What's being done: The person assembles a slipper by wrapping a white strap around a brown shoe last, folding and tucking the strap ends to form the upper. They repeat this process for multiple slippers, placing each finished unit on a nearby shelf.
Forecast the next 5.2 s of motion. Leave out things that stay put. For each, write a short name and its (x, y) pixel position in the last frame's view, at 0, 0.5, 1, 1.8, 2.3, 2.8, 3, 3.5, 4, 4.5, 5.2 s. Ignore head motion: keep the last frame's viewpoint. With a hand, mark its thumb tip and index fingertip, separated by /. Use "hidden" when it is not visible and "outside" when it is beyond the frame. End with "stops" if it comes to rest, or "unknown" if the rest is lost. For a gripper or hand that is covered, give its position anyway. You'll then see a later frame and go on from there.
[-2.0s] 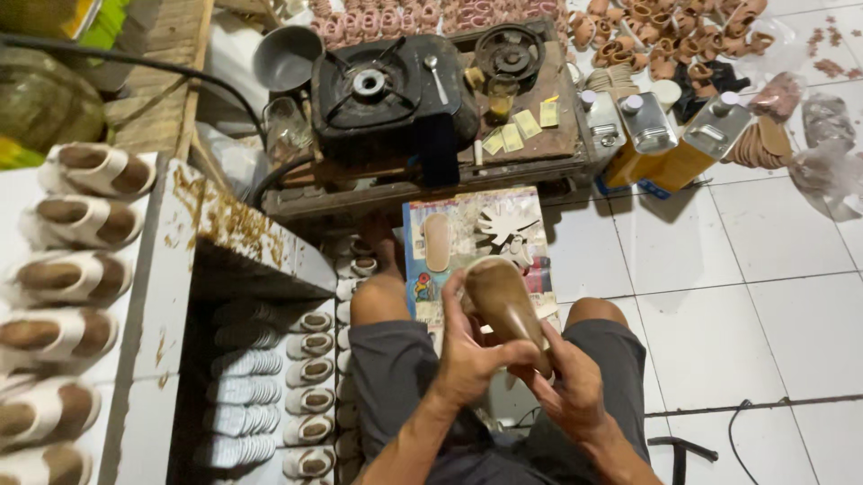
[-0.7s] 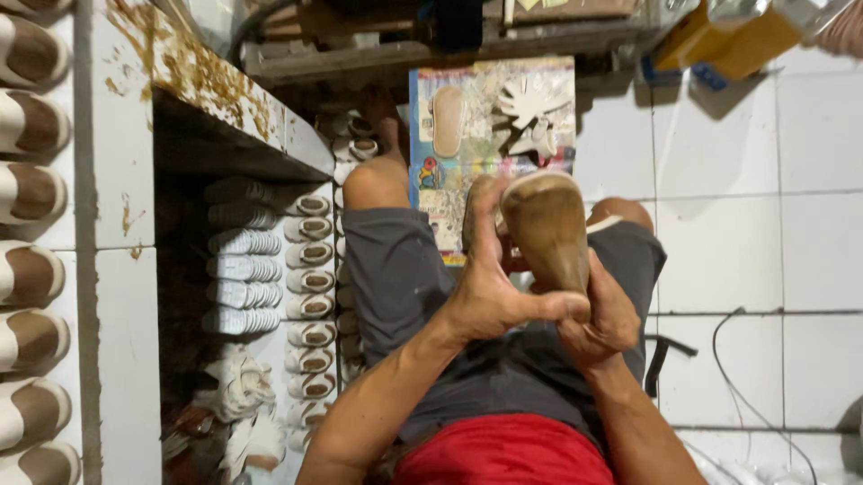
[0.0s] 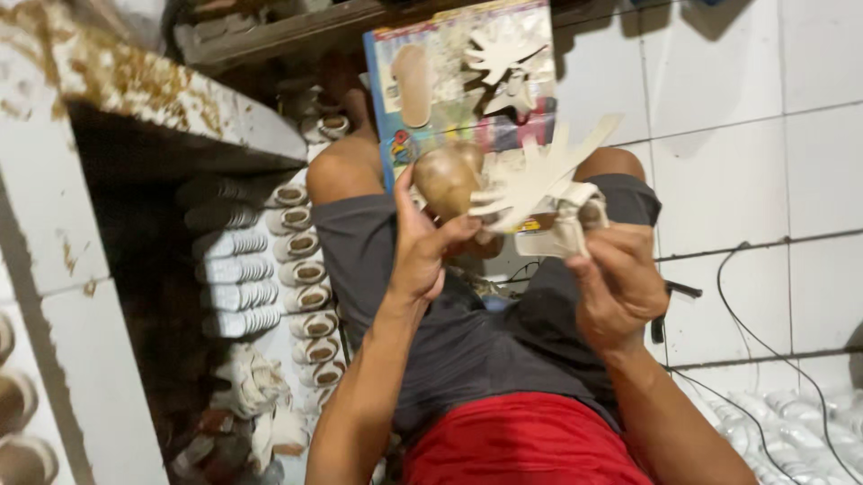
brown shoe last with insole: (449, 186) (481, 232) (473, 236) (498, 357) (483, 276) (485, 285) (498, 336) (496, 383) (498, 379) (466, 260) (492, 334)
white multi-strap slipper upper: (542, 193) (473, 207) (477, 203) (505, 345) (440, 241) (458, 247) (501, 301) (489, 334) (501, 338) (444, 225) (487, 315)
left hand: (475, 222)/(426, 157) (481, 239)/(483, 217) (511, 252)/(515, 230) (526, 416)/(524, 321) (488, 281)/(465, 229) (499, 306)/(491, 261) (508, 364)/(515, 291) (501, 400)/(491, 311) (500, 399)/(491, 308) (503, 276)/(485, 230) (514, 382)/(506, 289)
right hand: (567, 259)/(579, 251) (507, 264)/(517, 257) (494, 277)/(525, 265) (525, 351)/(533, 339) (492, 330)/(517, 271) (521, 309)/(534, 267) (544, 350)/(519, 320) (525, 386)/(512, 357) (521, 382)/(515, 356) (489, 292)/(514, 241) (513, 317)/(519, 308)

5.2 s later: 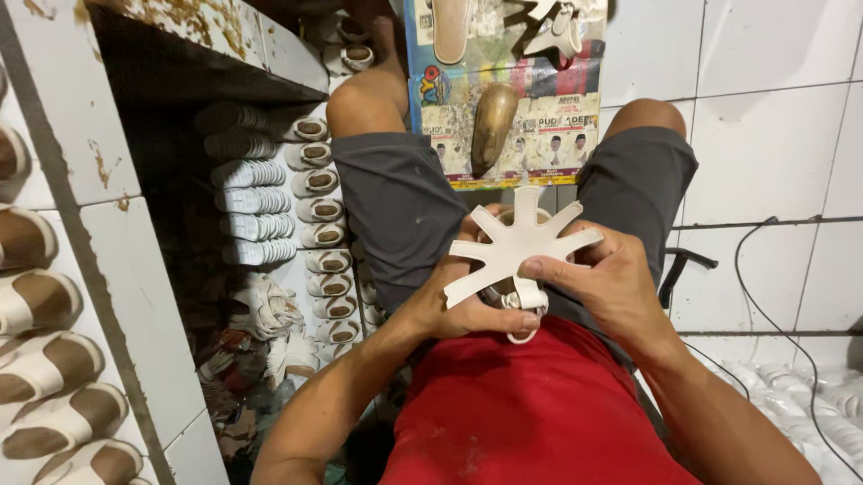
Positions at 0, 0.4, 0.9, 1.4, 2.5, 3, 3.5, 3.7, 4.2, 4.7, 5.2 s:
brown shoe last with insole: (512, 280) (515, 320) (514, 349) (514, 357) (515, 362) (513, 360) (512, 365) (499, 368) (510, 365) stops
white multi-strap slipper upper: (520, 256) (521, 303) (517, 331) (514, 331) (511, 338) (511, 335) (504, 345) (488, 351) (506, 342) (509, 334) (508, 335)
left hand: (529, 326)/(531, 237) (526, 373)/(509, 258) (520, 413)/(512, 300) (505, 352)/(503, 306) (502, 359)/(494, 321) (499, 357)/(493, 316) (495, 367)/(482, 328) (477, 374)/(464, 321) (493, 365)/(483, 315) (497, 362)/(491, 312) (500, 354)/(492, 316)
right hand: (535, 265)/(541, 257) (536, 316)/(541, 310) (520, 348)/(517, 321) (521, 350)/(518, 319) (521, 349)/(512, 317) (519, 350)/(502, 306) (525, 362)/(509, 302) (524, 353)/(515, 334) (548, 363)/(537, 287) (520, 348)/(518, 330) (519, 349)/(515, 327)

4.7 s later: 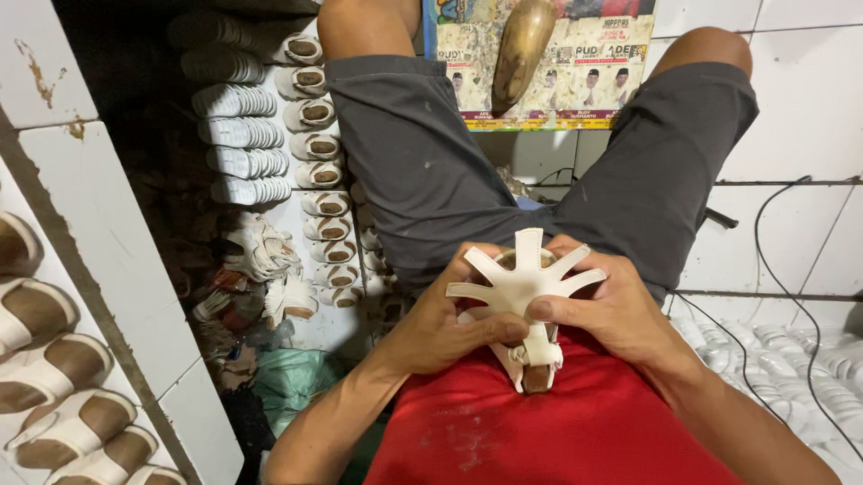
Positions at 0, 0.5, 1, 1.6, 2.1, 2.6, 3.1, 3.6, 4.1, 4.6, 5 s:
brown shoe last with insole: (529, 321) (528, 321) (508, 331) (486, 331) (470, 337) (504, 340) (544, 333) (586, 320) (535, 286) (563, 314) (593, 360)
white multi-strap slipper upper: (527, 294) (526, 294) (497, 314) (474, 315) (460, 321) (495, 322) (549, 314) (599, 308) (540, 259) (572, 306) (594, 382)
left hand: (514, 325)/(510, 269) (518, 316)/(510, 273) (485, 337)/(468, 281) (456, 334)/(441, 265) (437, 345)/(426, 283) (485, 353)/(469, 277) (528, 340)/(541, 301) (550, 288)/(554, 289) (497, 259)/(516, 242) (518, 286)/(527, 288) (537, 337)/(573, 301)
right hand: (537, 308)/(535, 288) (537, 309)/(532, 284) (539, 312)/(527, 298) (533, 303)/(523, 313) (516, 310)/(505, 313) (546, 319)/(507, 201) (576, 324)/(555, 272) (640, 309)/(600, 258) (561, 264)/(543, 210) (601, 302)/(574, 252) (628, 383)/(604, 336)

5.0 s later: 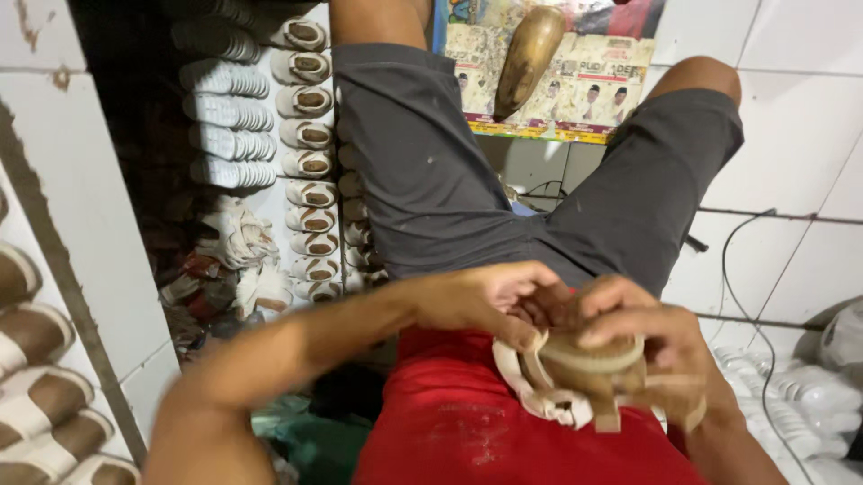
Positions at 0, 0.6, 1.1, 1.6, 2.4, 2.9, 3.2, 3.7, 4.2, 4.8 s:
brown shoe last with insole: (583, 366) (527, 314) (529, 331) (530, 344) (538, 356) (532, 370) (513, 339) (492, 339) (512, 353) (514, 337)
white multi-strap slipper upper: (583, 388) (535, 295) (539, 320) (536, 334) (545, 363) (538, 385) (516, 338) (490, 332) (508, 355) (516, 330)
left hand: (531, 340)/(565, 308) (531, 298)/(521, 243) (533, 321)/(524, 278) (538, 341)/(535, 294) (532, 382)/(533, 323) (533, 400)/(531, 342) (505, 342)/(509, 291) (462, 324)/(461, 278) (496, 355)/(496, 299) (509, 330)/(510, 278)
right hand: (614, 391)/(594, 344) (534, 321)/(537, 218) (563, 256)/(558, 259) (538, 269)/(540, 281) (584, 339)/(566, 323) (573, 381)/(555, 347) (583, 321)/(549, 270) (532, 290)/(524, 292) (531, 332)/(455, 248) (548, 273)/(543, 287)

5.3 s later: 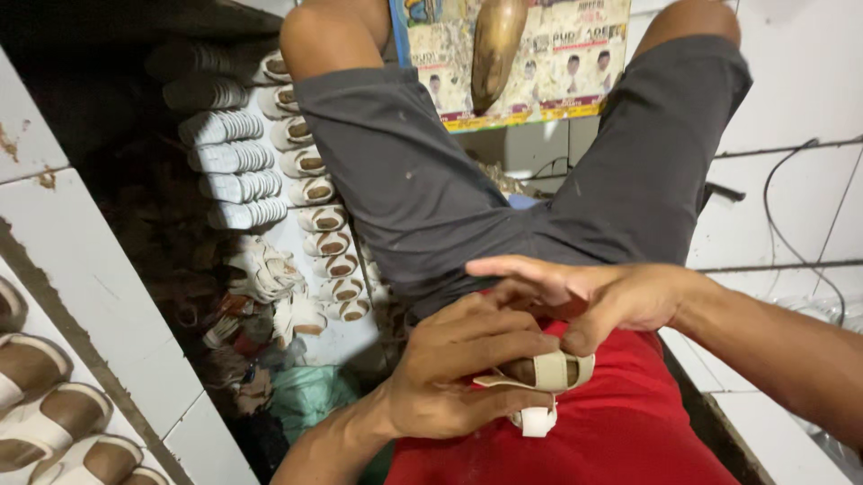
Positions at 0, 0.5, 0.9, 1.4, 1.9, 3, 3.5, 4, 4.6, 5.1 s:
brown shoe last with insole: (539, 379) (542, 326) (546, 348) (538, 329) (532, 323) (528, 317) (526, 321) (525, 327) (521, 323) (529, 329)
white multi-strap slipper upper: (546, 385) (544, 317) (546, 343) (535, 322) (530, 311) (528, 305) (526, 310) (523, 316) (519, 313) (522, 322)
left hand: (540, 406)/(542, 344) (523, 333)/(506, 292) (515, 315)/(566, 225) (499, 303)/(507, 265) (520, 343)/(503, 238) (521, 311)/(509, 270) (522, 315)/(513, 277) (515, 325)/(511, 279) (507, 303)/(493, 269) (488, 287)/(498, 276)
right hand: (567, 356)/(473, 260) (573, 307)/(561, 203) (591, 353)/(554, 225) (573, 328)/(544, 206) (557, 308)/(534, 210) (553, 316)/(540, 250) (545, 319)/(535, 263) (546, 322)/(537, 270) (543, 303)/(533, 256) (546, 307)/(538, 261)

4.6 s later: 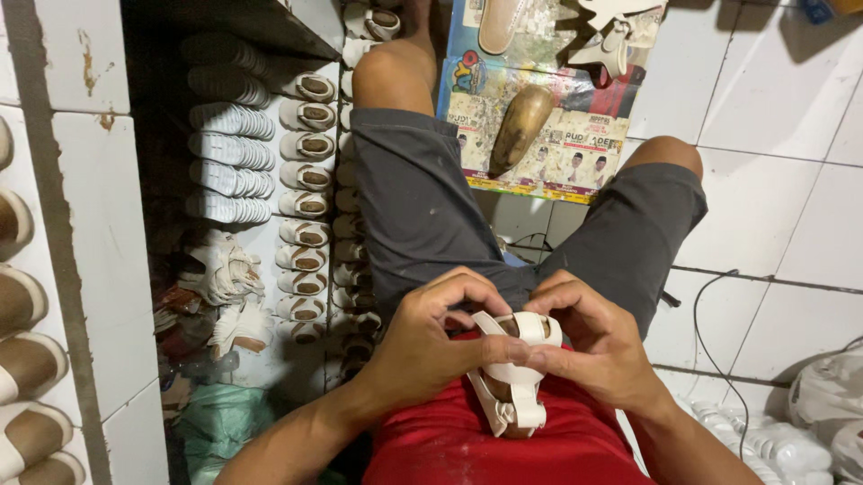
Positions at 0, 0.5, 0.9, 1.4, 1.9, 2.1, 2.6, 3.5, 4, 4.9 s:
brown shoe last with insole: (516, 370) (520, 378) (524, 388) (526, 382) (494, 300) (503, 231) (538, 231) (532, 227) (567, 151) (409, 176)
white multi-strap slipper upper: (516, 361) (519, 369) (523, 379) (527, 373) (491, 278) (486, 213) (517, 220) (514, 214) (566, 144) (408, 170)
left hand: (514, 349)/(504, 317) (500, 330)/(509, 323) (510, 331)/(519, 327) (517, 322)/(529, 314) (484, 278)/(492, 253) (476, 217)/(496, 197) (511, 236)/(512, 202) (512, 236)/(512, 197) (559, 211)/(534, 183) (415, 190)/(408, 169)
right hand: (536, 357)/(534, 314) (539, 361)/(538, 318) (547, 381)/(546, 330) (554, 375)/(555, 329) (554, 319)/(555, 238) (520, 329)/(586, 238) (560, 287)/(586, 237) (554, 281)/(586, 233) (614, 200)/(598, 163) (425, 179)/(416, 157)

